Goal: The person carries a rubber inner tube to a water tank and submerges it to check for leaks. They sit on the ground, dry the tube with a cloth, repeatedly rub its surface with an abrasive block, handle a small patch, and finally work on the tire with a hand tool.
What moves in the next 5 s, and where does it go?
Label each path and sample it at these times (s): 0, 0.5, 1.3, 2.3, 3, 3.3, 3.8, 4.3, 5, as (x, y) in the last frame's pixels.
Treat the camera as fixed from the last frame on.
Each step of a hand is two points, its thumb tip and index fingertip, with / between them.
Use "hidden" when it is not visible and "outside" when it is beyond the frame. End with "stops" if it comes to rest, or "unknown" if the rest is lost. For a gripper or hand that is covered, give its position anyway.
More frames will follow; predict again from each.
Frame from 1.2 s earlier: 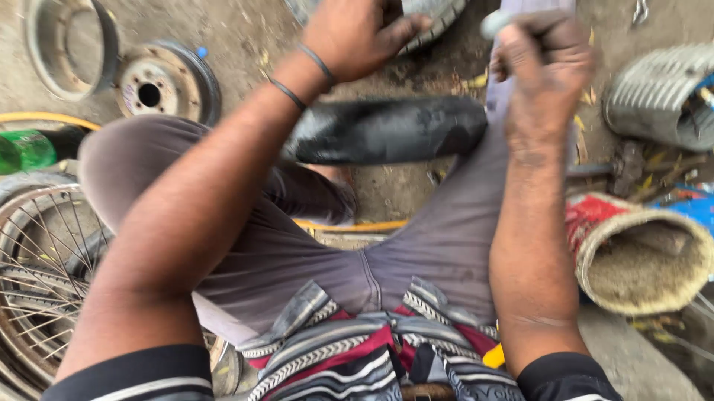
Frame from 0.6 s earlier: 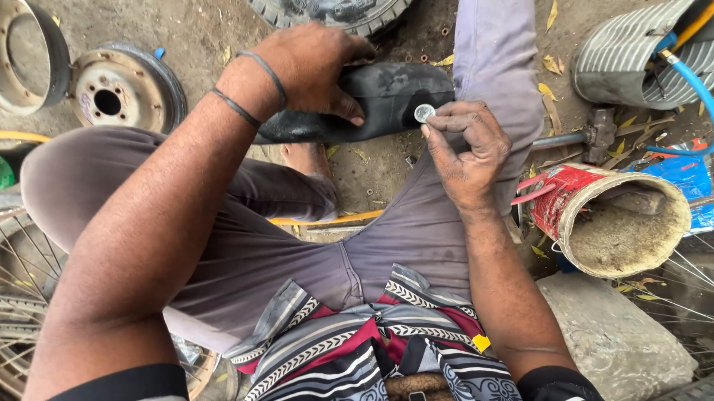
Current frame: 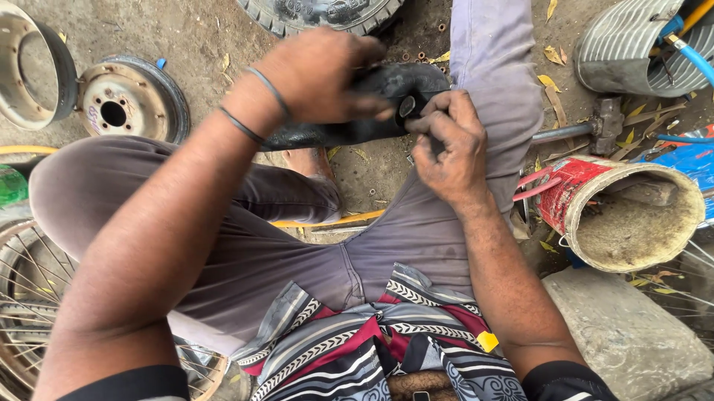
black rubber inner tube: (351, 108) (314, 109) (321, 4) outside outside outside outside outside outside
small round tube patch: (407, 106) hidden hidden hidden outside stops
metal hand tool with reddish-brown end: hidden hidden hidden hidden outside outside outside (413, 14) outside
left hand: (384, 114)/(375, 60) (387, 91)/(391, 74) outside (339, 21)/(317, 1) outside outside outside outside outside
right hand: (424, 137)/(416, 124) (428, 121)/(423, 119) (450, 90)/(450, 85) (518, 98)/(536, 80) outside/(619, 20) (422, 26)/(429, 38) (429, 4)/(432, 21) (427, 42)/(434, 53) (425, 56)/(434, 64)

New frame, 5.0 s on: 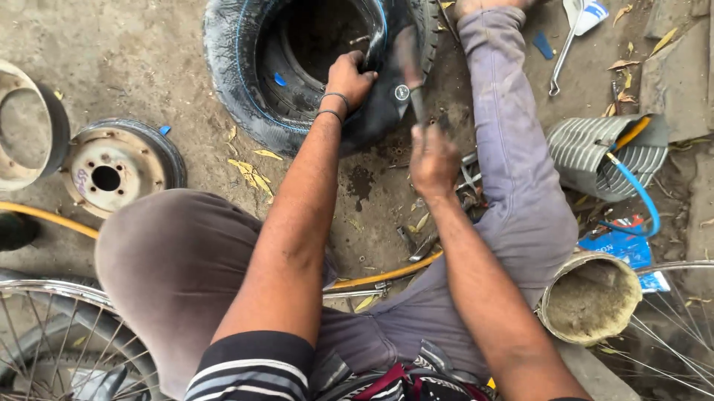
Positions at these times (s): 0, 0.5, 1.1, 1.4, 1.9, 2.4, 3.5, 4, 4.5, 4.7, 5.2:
black rubber inner tube: (310, 61) (314, 61) (313, 66) (313, 68) (314, 63) (312, 60) (310, 64) (307, 66) (309, 66) (309, 63) (327, 40)
metal hand tool with reddish-brown end: (415, 89) (405, 121) (402, 116) (409, 117) (439, 91) (406, 122) (450, 121) (400, 103) (406, 122) (416, 84) (410, 123)
left hand: (374, 73)/(365, 63) (374, 72)/(364, 60) (372, 73)/(363, 66) (374, 71)/(363, 66) (377, 71)/(365, 63) (377, 74)/(364, 66) (370, 68)/(359, 61) (369, 69)/(355, 66) (372, 69)/(356, 63) (371, 70)/(356, 64) (383, 57)/(365, 44)
right hand: (412, 144)/(418, 150) (408, 143)/(418, 147) (408, 144)/(417, 151) (410, 141)/(418, 149) (416, 137)/(419, 145) (409, 145)/(415, 157) (410, 139)/(414, 150) (406, 143)/(413, 151) (407, 141)/(414, 145) (408, 137)/(412, 145) (392, 149)/(403, 157)

